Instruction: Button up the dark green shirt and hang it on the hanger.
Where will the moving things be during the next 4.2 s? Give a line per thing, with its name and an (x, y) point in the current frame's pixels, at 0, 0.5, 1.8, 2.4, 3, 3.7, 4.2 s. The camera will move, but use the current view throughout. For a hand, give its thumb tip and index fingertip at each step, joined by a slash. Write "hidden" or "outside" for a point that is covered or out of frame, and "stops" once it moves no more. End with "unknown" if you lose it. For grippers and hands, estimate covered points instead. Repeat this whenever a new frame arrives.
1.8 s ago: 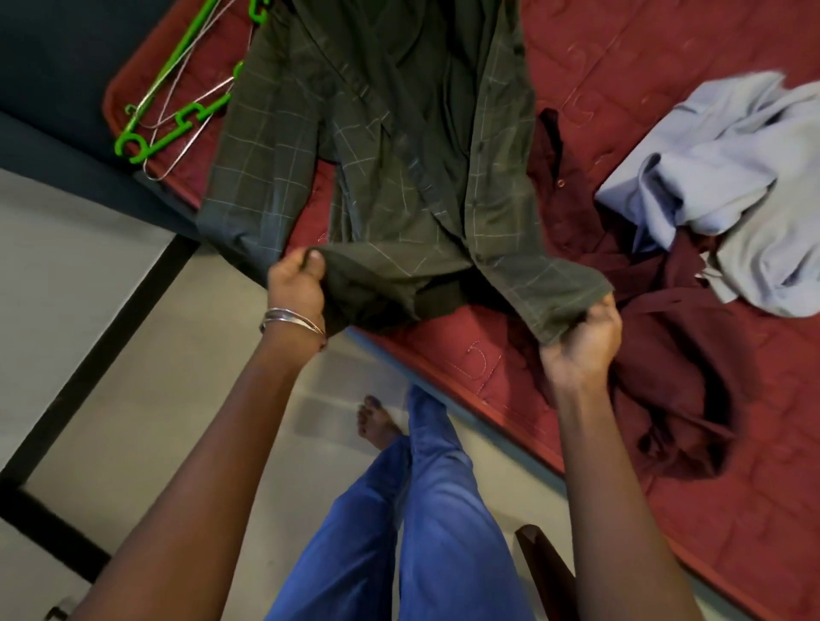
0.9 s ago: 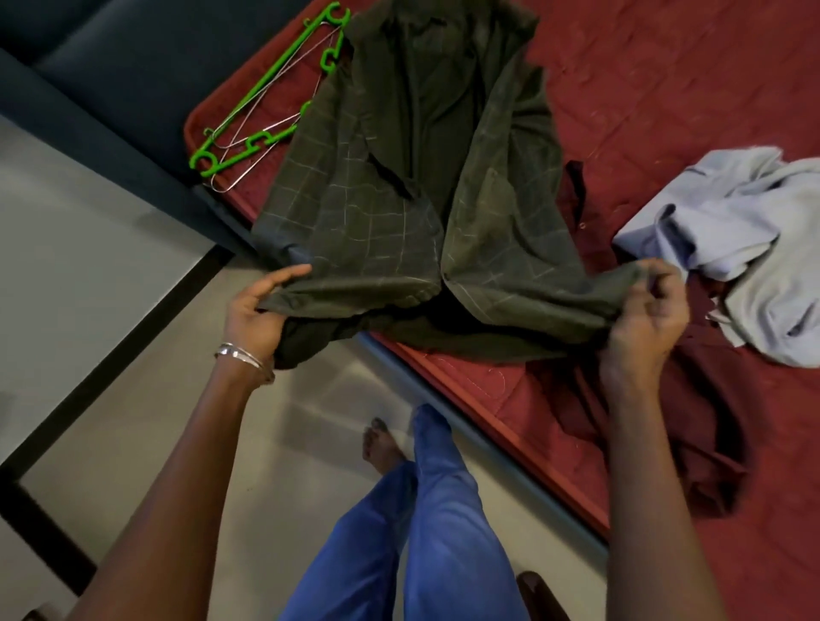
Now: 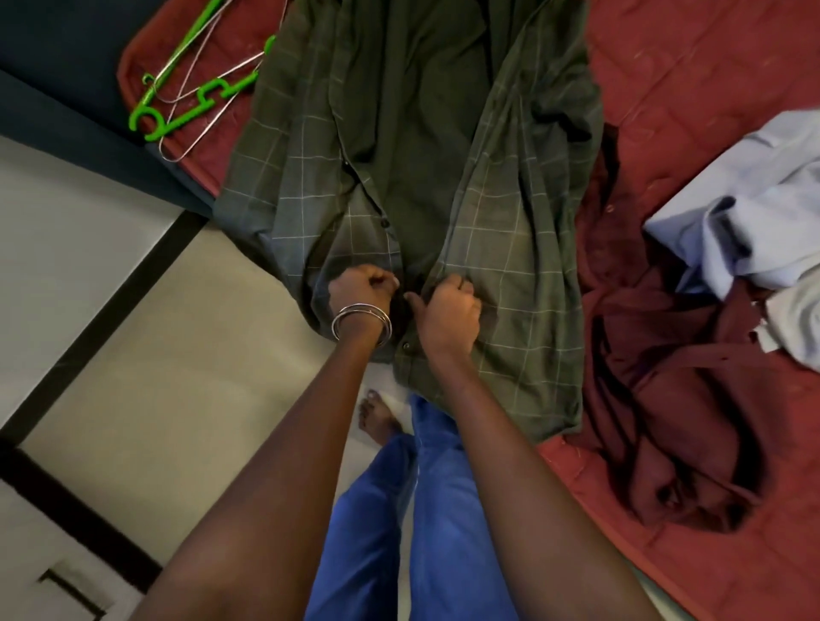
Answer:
dark green checked shirt: (423, 192) (420, 185) (419, 189) (418, 188) (421, 174) stops
left hand: (394, 279)/(393, 279) (397, 277)/(395, 282) (397, 257)/(397, 267) (398, 268)/(400, 258) (409, 223)/(407, 216) (405, 219)/(399, 222) (412, 223)/(414, 223)
right hand: (412, 292)/(449, 282) (416, 282)/(418, 276) (405, 279)/(407, 270) (415, 274)/(406, 274) (429, 236)/(447, 227) (437, 221)/(441, 216) (424, 228)/(420, 222)

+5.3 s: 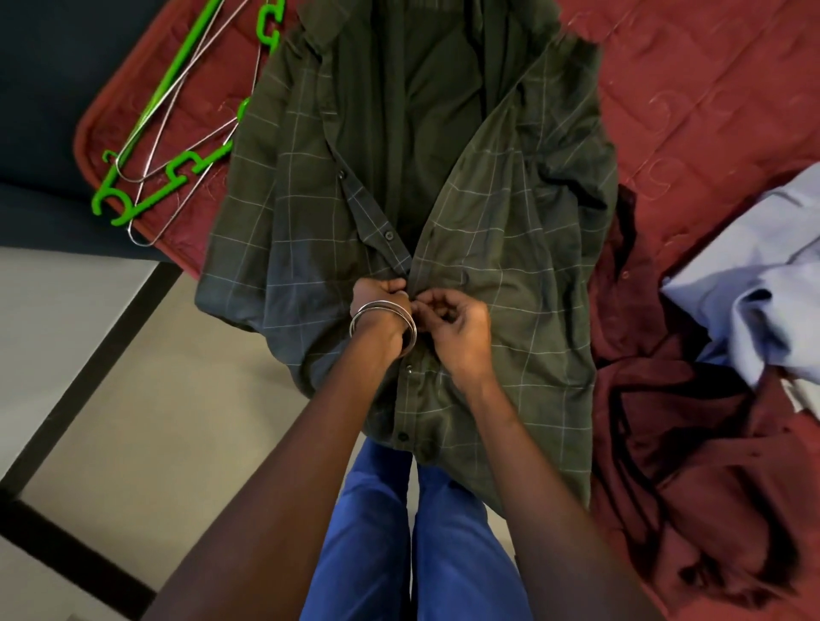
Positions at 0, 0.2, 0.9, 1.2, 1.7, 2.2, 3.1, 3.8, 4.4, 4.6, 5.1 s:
left hand: (402, 299)/(408, 286) (404, 296)/(406, 281) (397, 230)/(393, 232) (403, 223)/(400, 234) (408, 224)/(411, 229) (419, 216)/(417, 211) (416, 159)/(409, 166) (427, 153)/(425, 160) (427, 143)/(422, 152) (416, 143)/(417, 159) (393, 134)/(374, 141)
right hand: (414, 307)/(415, 302) (421, 306)/(416, 308) (436, 237)/(450, 235) (418, 244)/(418, 239) (428, 237)/(419, 235) (428, 232)/(430, 230) (448, 173)/(474, 156) (442, 168)/(440, 153) (427, 159)/(431, 152) (423, 162)/(428, 154) (482, 159)/(487, 155)

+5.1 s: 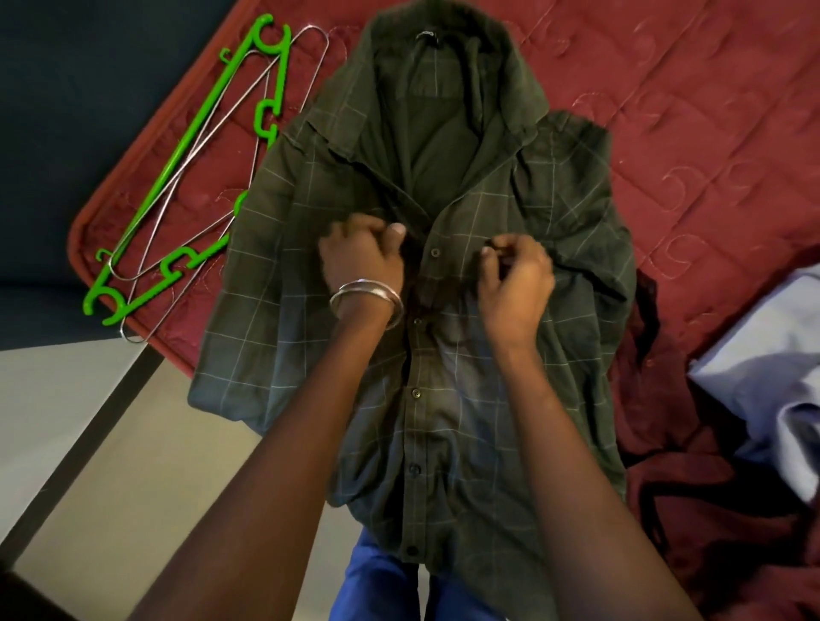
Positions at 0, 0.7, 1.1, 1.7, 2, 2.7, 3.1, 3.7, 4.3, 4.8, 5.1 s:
dark green checked shirt: (429, 320) (433, 355) (432, 358) (422, 336) (424, 334) (428, 349) (422, 362) (434, 382) (434, 382) (430, 344) (410, 326)
green plastic hanger: (209, 182) (209, 182) (209, 182) (209, 182) (208, 194) (111, 168) (79, 150) (454, 330) (534, 223) (515, 10) (430, 93)
left hand: (395, 225)/(376, 228) (259, 336)/(222, 319) (334, 193)/(310, 181) (344, 169)/(324, 156) (213, 241)/(206, 227) (98, 217)/(85, 220) outside (393, 243)/(400, 235) (300, 191)/(288, 171) (397, 165)/(384, 160) (303, 99)/(296, 47)
right hand: (490, 247)/(494, 241) (579, 351)/(595, 341) (513, 193)/(540, 186) (467, 214)/(516, 166) (480, 220)/(491, 207) (459, 240)/(455, 236) (472, 229)/(464, 214) (451, 322)/(412, 214) (680, 193)/(698, 151) outside/(589, 0) (477, 49)/(496, 57)

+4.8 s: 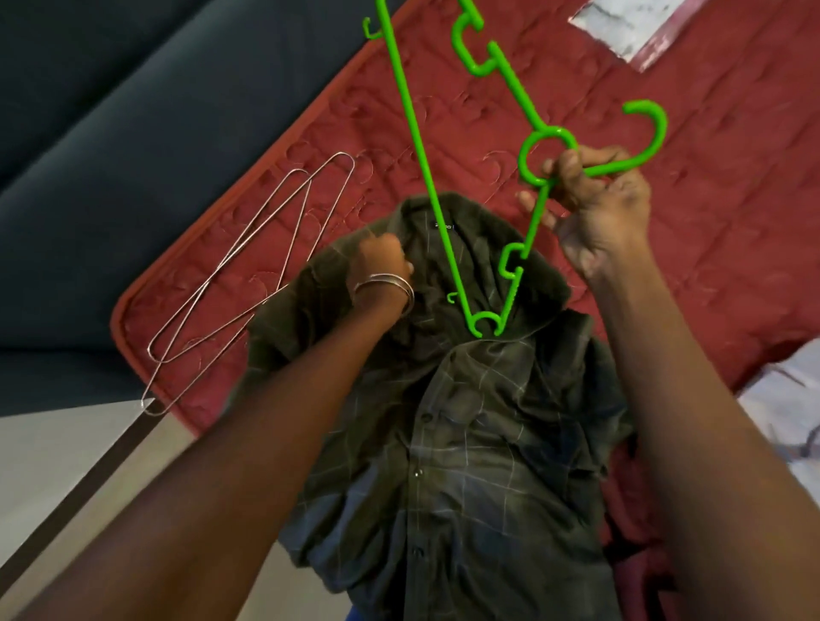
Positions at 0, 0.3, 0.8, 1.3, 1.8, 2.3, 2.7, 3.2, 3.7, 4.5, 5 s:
dark green checked shirt: (436, 423) (421, 408) (429, 427) (442, 404) (447, 393) (446, 395) (452, 384) (442, 376) (435, 384) (435, 389) (439, 390)
green plastic hanger: (512, 164) (443, 214) (489, 270) (476, 206) (488, 184) (483, 213) (482, 211) (454, 178) (456, 188) stops
left hand: (411, 260)/(399, 255) (338, 212)/(337, 174) (305, 196)/(311, 171) (462, 336)/(419, 314) (439, 385)/(426, 362) (437, 272)/(408, 264) (453, 199)/(436, 190) (426, 155)/(411, 149) (418, 259)/(414, 259) (433, 258)/(429, 262) (434, 252)/(431, 252)
right hand: (554, 157)/(569, 163) (483, 190)/(498, 192) (512, 257)/(526, 244) (487, 183)/(493, 166) (499, 146)/(511, 143) (547, 241)/(556, 231) (555, 220)/(561, 200) (469, 229)/(492, 176) (435, 262)/(461, 267) (466, 270)/(473, 265) (450, 260)/(447, 250)

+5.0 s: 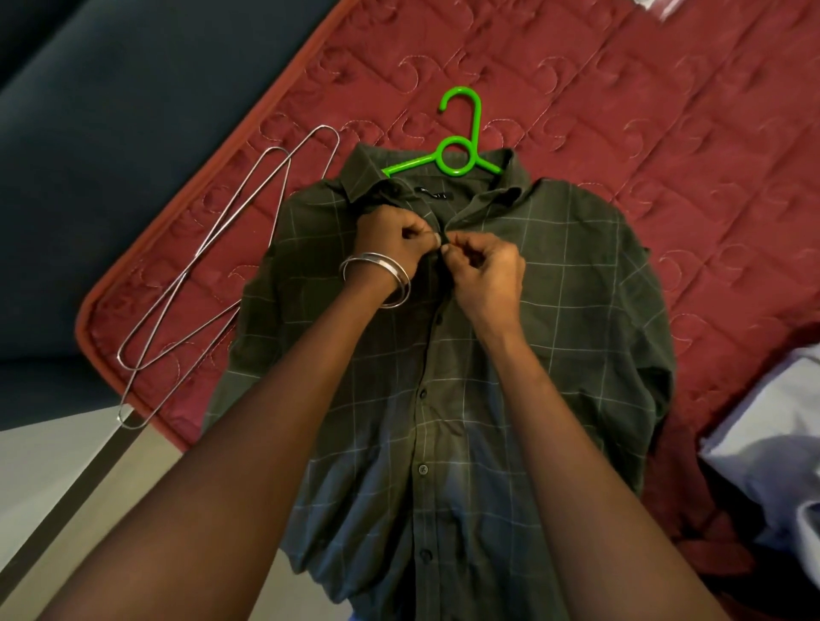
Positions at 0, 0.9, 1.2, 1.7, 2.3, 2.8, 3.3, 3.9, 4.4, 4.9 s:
green plastic hanger: (455, 166) (455, 166) (455, 166) (455, 166) (455, 166) (455, 166) (455, 166) (455, 166) (447, 177) (504, 103)
left hand: (432, 238)/(428, 238) (436, 222)/(426, 241) (426, 235)/(426, 245) (400, 174)/(394, 176) (439, 171)/(447, 171) (442, 182)/(432, 194) (442, 221)/(441, 196) (447, 217)/(441, 203) (339, 205)/(320, 178) (287, 275)/(256, 267)
right hand: (450, 247)/(447, 235) (443, 247)/(441, 247) (448, 251)/(443, 249) (501, 199)/(492, 183) (451, 195)/(454, 190) (445, 198)/(451, 197) (453, 203)/(452, 200) (454, 202)/(459, 212) (449, 167)/(478, 144) (528, 63)/(550, 37)

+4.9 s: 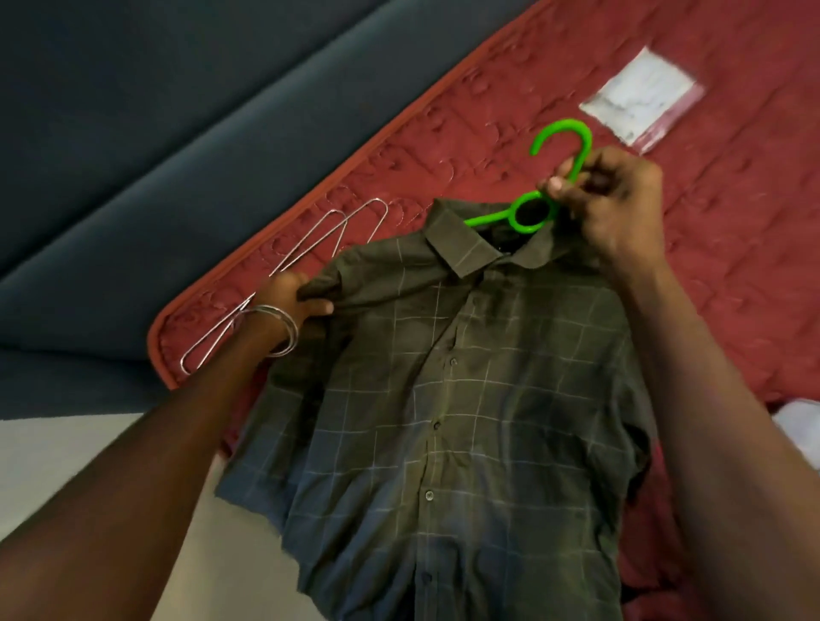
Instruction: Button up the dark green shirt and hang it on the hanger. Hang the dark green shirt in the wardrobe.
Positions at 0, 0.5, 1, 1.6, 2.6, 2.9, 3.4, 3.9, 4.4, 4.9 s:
dark green checked shirt: (448, 416) outside hidden hidden hidden hidden hidden hidden hidden hidden
left hand: (338, 311)/(311, 302) (224, 387)/(243, 375) unknown
right hand: (542, 187)/(558, 175) outside unknown

